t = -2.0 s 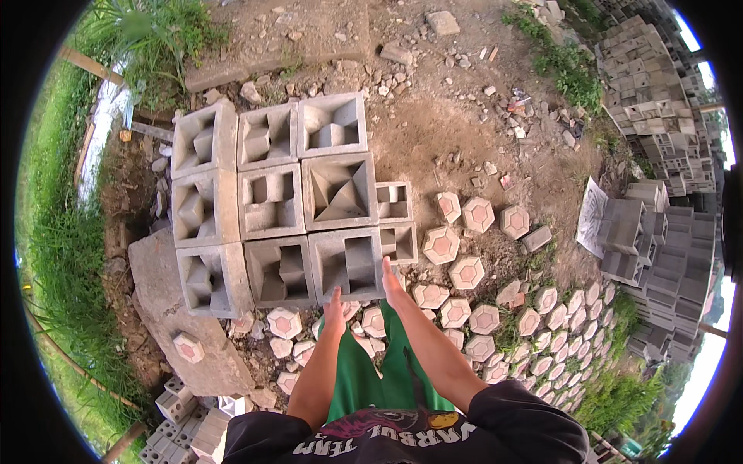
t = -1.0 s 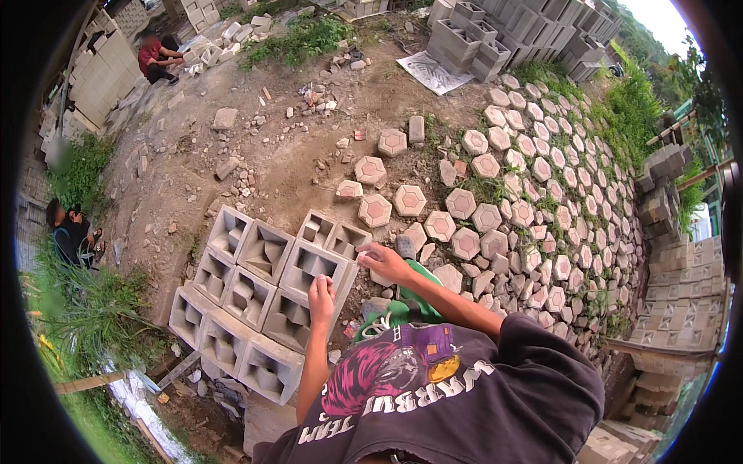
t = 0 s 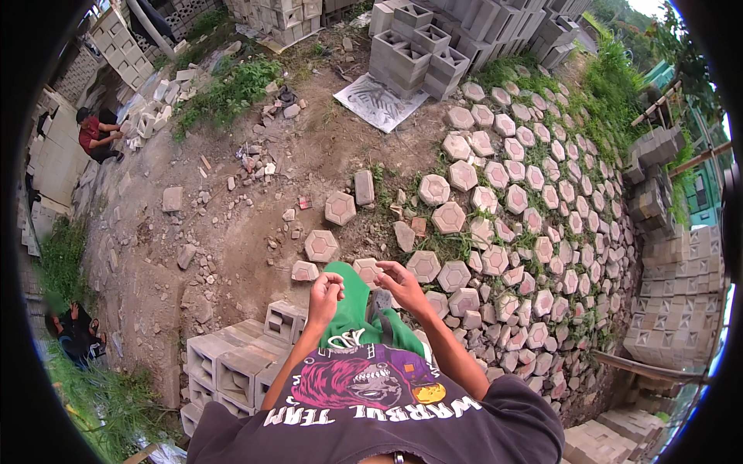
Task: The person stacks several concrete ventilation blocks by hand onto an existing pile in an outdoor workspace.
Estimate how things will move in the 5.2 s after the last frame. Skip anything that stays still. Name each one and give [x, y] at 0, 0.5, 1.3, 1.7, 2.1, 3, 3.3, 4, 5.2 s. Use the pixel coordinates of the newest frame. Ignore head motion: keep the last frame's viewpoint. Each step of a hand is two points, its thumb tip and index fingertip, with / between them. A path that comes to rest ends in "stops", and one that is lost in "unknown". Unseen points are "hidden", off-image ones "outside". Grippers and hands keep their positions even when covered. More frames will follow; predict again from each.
square concrete ventilation block with offset curved openings: [411, 21] [411, 21] [411, 21] [411, 21] [411, 21] [410, 23] [410, 27] [397, 29] [372, 12]
left hand: [338, 283]/[341, 280] [345, 138]/[343, 139] [359, 31]/[351, 32] [367, 11]/[362, 10] outside [416, 16]/[410, 23] [422, 17]/[417, 24] [404, 17]/[396, 27] outside/[390, 4]
right hand: [381, 275]/[378, 265] [358, 133]/[357, 132] [372, 21]/[370, 25] [393, 2]/[389, 6] [408, 12]/[405, 16] [414, 22]/[416, 34] [411, 23]/[416, 35] [413, 28]/[408, 37] [371, 14]/[377, 17]

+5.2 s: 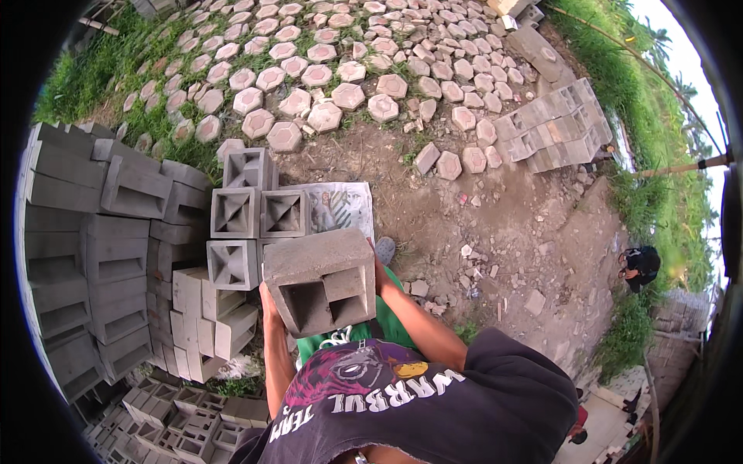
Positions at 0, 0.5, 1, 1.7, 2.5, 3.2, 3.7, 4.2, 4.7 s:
square concrete ventilation block with offset curved openings: [322, 282] [432, 214] [457, 127] [477, 62] [534, 69] [539, 44] [561, 41] [576, 62] [574, 87]
left hand: [275, 272]/[287, 267] [402, 179]/[406, 185] [433, 93]/[435, 103] [458, 43]/[460, 51] [531, 42]/[527, 52] [534, 26]/[530, 32] [552, 30]/[549, 36] [576, 57]/[573, 63] [589, 92]/[583, 94]
right hand: [369, 239]/[345, 244] [483, 220]/[460, 209] [500, 147]/[480, 136] [514, 77]/[495, 73] [546, 88]/[543, 90] [552, 61]/[547, 62] [575, 52]/[565, 50] [586, 79]/[579, 77] [575, 90]/[572, 96]

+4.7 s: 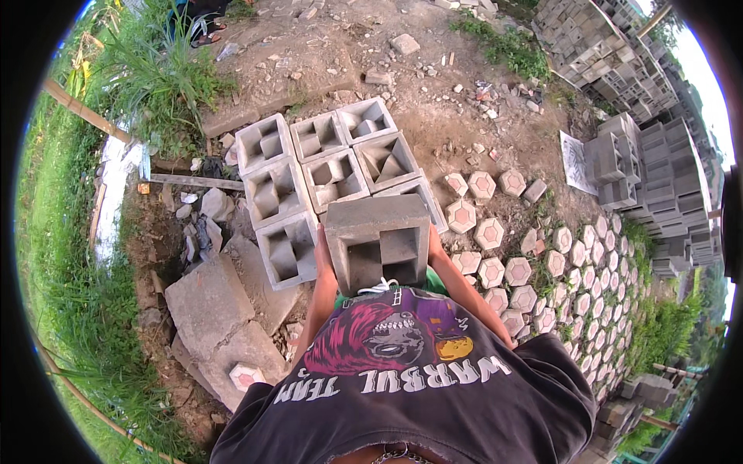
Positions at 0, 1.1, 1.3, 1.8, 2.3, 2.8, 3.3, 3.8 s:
square concrete ventilation block with offset curved openings: [377, 242] [372, 235] [368, 230] [367, 224] [363, 226] [365, 231] [356, 231] [355, 231]
left hand: [317, 228]/[337, 225] [350, 246]/[342, 251] [346, 241]/[337, 243] [346, 235]/[337, 234] [365, 251]/[337, 249] [368, 252]/[372, 255] [362, 256]/[362, 253] [355, 260]/[354, 258]
right hand: [421, 217]/[408, 213] [404, 204]/[398, 211] [387, 214]/[392, 207] [387, 219]/[388, 208] [390, 214]/[398, 204] [390, 211]/[395, 207] [384, 212]/[385, 213] [377, 217]/[381, 211]

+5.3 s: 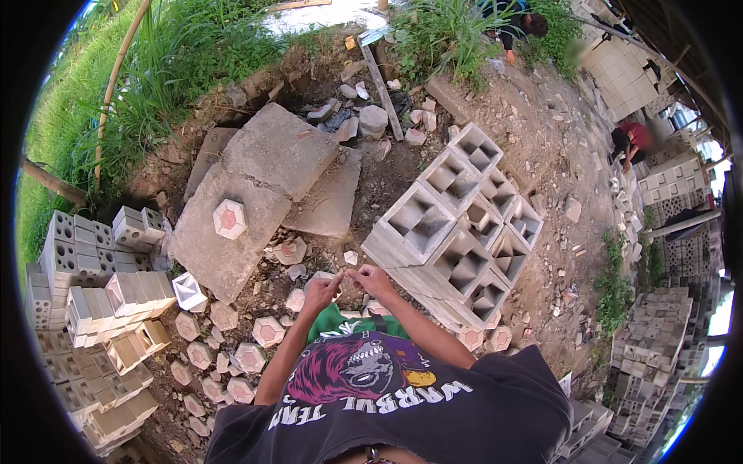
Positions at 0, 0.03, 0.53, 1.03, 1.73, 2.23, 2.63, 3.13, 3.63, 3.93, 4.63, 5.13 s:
left hand: [346, 278]/[336, 295] [336, 272]/[329, 292] [333, 187]/[338, 193] [361, 87]/[350, 87] [435, 31]/[422, 35] [480, 68]/[482, 69] [516, 89]/[514, 90] [558, 109]/[554, 119] [580, 152]/[581, 155] [597, 183]/[600, 179] [626, 265]/[627, 257] [618, 297]/[615, 289]
right hand: [352, 272]/[358, 279] [344, 267]/[351, 276] [344, 189]/[341, 197] [403, 103]/[393, 118] [445, 62]/[445, 73] [489, 79]/[482, 87] [518, 94]/[515, 95] [552, 117]/[547, 116] [582, 165]/[576, 162] [604, 195]/[599, 195] [625, 270]/[622, 271] [616, 302]/[612, 295]

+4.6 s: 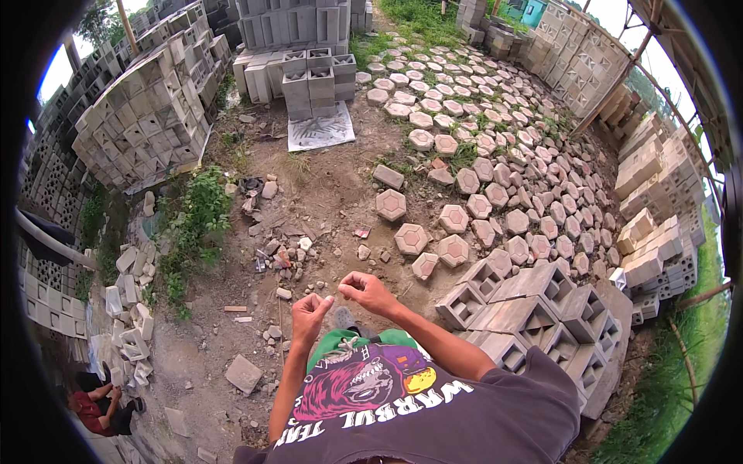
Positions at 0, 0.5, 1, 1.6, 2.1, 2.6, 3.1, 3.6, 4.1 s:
left hand: [331, 299]/[318, 314] [315, 233]/[321, 254] [306, 120]/[317, 131] [342, 86]/[349, 93] [340, 40]/[345, 46] [340, 25]/[353, 29] [328, 8]/[341, 7] [303, 1]/[316, 2] [288, 15]/[303, 16]
right hand: [342, 287]/[342, 289] [334, 228]/[340, 246] [343, 126]/[342, 131] [369, 97]/[367, 100] [374, 33]/[373, 35] [363, 28]/[361, 31] [355, 6]/[350, 9] [327, 6]/[325, 4] [307, 14]/[306, 13]

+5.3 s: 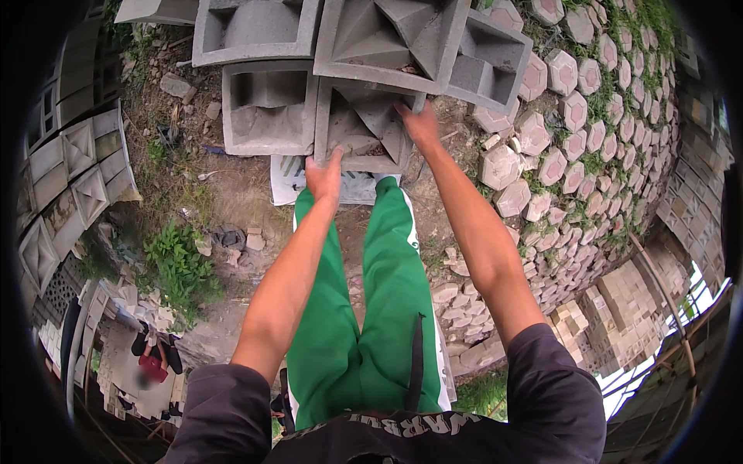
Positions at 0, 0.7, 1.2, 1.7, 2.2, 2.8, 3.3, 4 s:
square concrete ventilation block with triangular X pattern: [361, 125] [371, 148] [373, 148] [370, 150] [381, 211] [452, 318] [518, 355] [521, 420]
left hand: [340, 149]/[324, 151] [324, 175]/[318, 168] [321, 156]/[337, 154] [318, 148]/[331, 154] [308, 197]/[326, 199] [336, 232]/[414, 248] [593, 289]/[576, 230] [561, 446]/[593, 307]
right hand: [398, 105]/[412, 97] [407, 143]/[414, 130] [446, 120]/[415, 119] [416, 112]/[404, 114] [438, 159]/[420, 165] [557, 241]/[501, 220] [635, 272]/[587, 224] [619, 378]/[605, 315]

